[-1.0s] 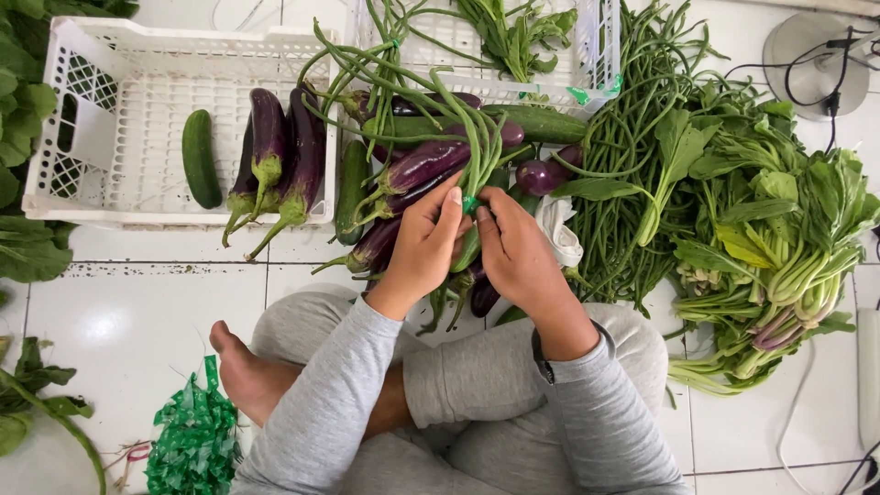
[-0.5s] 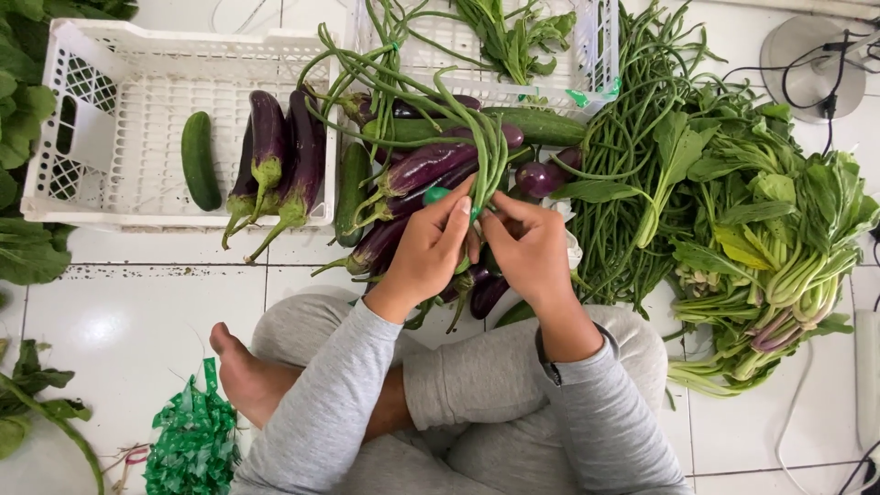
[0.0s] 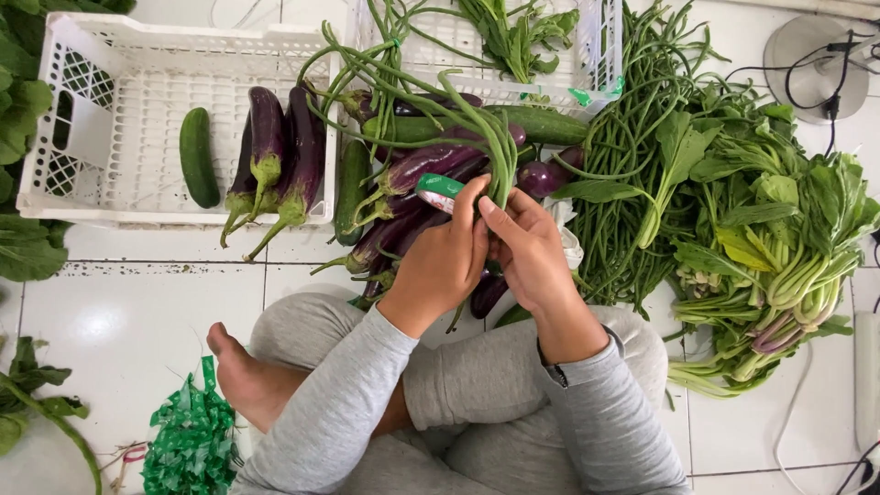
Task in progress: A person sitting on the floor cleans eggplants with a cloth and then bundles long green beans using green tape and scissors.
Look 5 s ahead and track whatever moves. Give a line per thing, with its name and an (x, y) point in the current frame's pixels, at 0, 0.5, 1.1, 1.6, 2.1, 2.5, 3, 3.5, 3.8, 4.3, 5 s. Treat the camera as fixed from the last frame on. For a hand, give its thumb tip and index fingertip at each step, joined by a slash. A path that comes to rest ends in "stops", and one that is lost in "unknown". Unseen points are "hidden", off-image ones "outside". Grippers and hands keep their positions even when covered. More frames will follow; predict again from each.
bunch of long green beans: (500, 162) (504, 163) (501, 166) (500, 162) (508, 160) (508, 153) (499, 153) (486, 153) (481, 150) (466, 155) (457, 156)
roll of green tape: (441, 193) (443, 189) (436, 183) (432, 180) (485, 199) (535, 212) (522, 212) (512, 193) (514, 193) (500, 206) (484, 211)
left hand: (478, 221)/(486, 174) (483, 228)/(488, 181) (459, 198)/(468, 179) (461, 212)/(478, 196) (474, 236)/(498, 260) (520, 269)/(507, 254) (490, 226)/(476, 230) (469, 208)/(467, 217) (447, 189)/(466, 213) (426, 169)/(449, 198) (438, 170)/(451, 194)
right hand: (488, 202)/(478, 196) (491, 201)/(480, 197) (488, 202)/(473, 209) (487, 203)/(473, 196) (508, 203)/(496, 202) (518, 199)/(507, 208) (540, 177)/(499, 196) (528, 200)/(519, 195) (530, 197)/(517, 194) (508, 211)/(498, 208) (493, 216)/(484, 219)

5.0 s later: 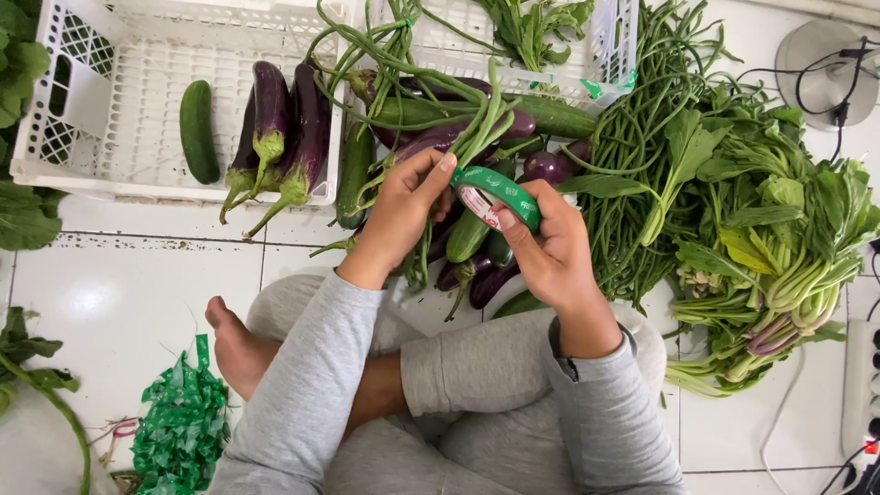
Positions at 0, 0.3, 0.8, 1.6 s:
bunch of long green beans: (470, 143) (470, 147) (469, 145) (485, 158)
roll of green tape: (496, 199) (490, 196) (488, 201) (468, 223)
left hand: (451, 156)/(462, 182) (442, 152)/(450, 189) (458, 176)/(461, 171) (470, 204)/(464, 177)
right hand: (506, 205)/(497, 208) (509, 200)/(493, 208) (503, 215)/(490, 210) (499, 235)/(508, 215)

